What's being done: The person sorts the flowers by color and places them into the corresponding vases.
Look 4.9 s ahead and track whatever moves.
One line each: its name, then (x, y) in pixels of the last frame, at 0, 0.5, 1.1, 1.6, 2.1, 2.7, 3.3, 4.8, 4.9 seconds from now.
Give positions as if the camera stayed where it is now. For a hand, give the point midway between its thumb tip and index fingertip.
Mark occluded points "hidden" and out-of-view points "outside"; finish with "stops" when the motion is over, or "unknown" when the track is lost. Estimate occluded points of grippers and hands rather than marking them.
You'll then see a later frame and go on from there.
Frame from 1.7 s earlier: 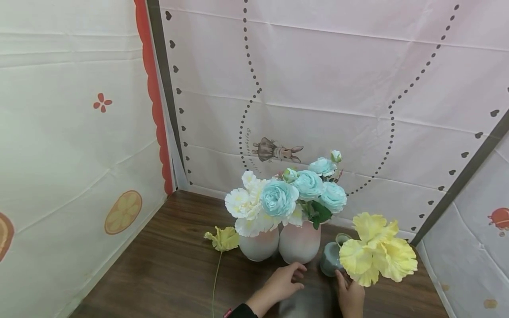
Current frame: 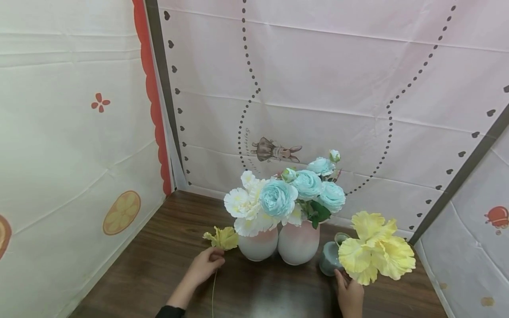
yellow artificial flower with long stem: (222, 240) (222, 240) (222, 240) (222, 240) (223, 240) (220, 235) (214, 215) (237, 207) (245, 209)
left hand: (214, 255) (206, 260) (207, 263) (209, 264) (210, 265) (208, 260) (206, 245) (235, 238) (241, 240)

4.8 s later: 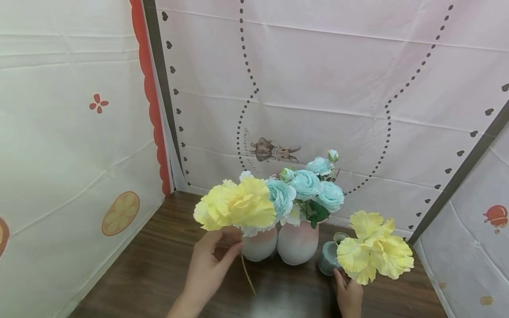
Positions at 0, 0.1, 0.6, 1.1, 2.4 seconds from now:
yellow artificial flower with long stem: (235, 207) (243, 209) (289, 219) (323, 213) (358, 212)
left hand: (233, 238) (240, 240) (279, 246) (308, 238) (331, 216)

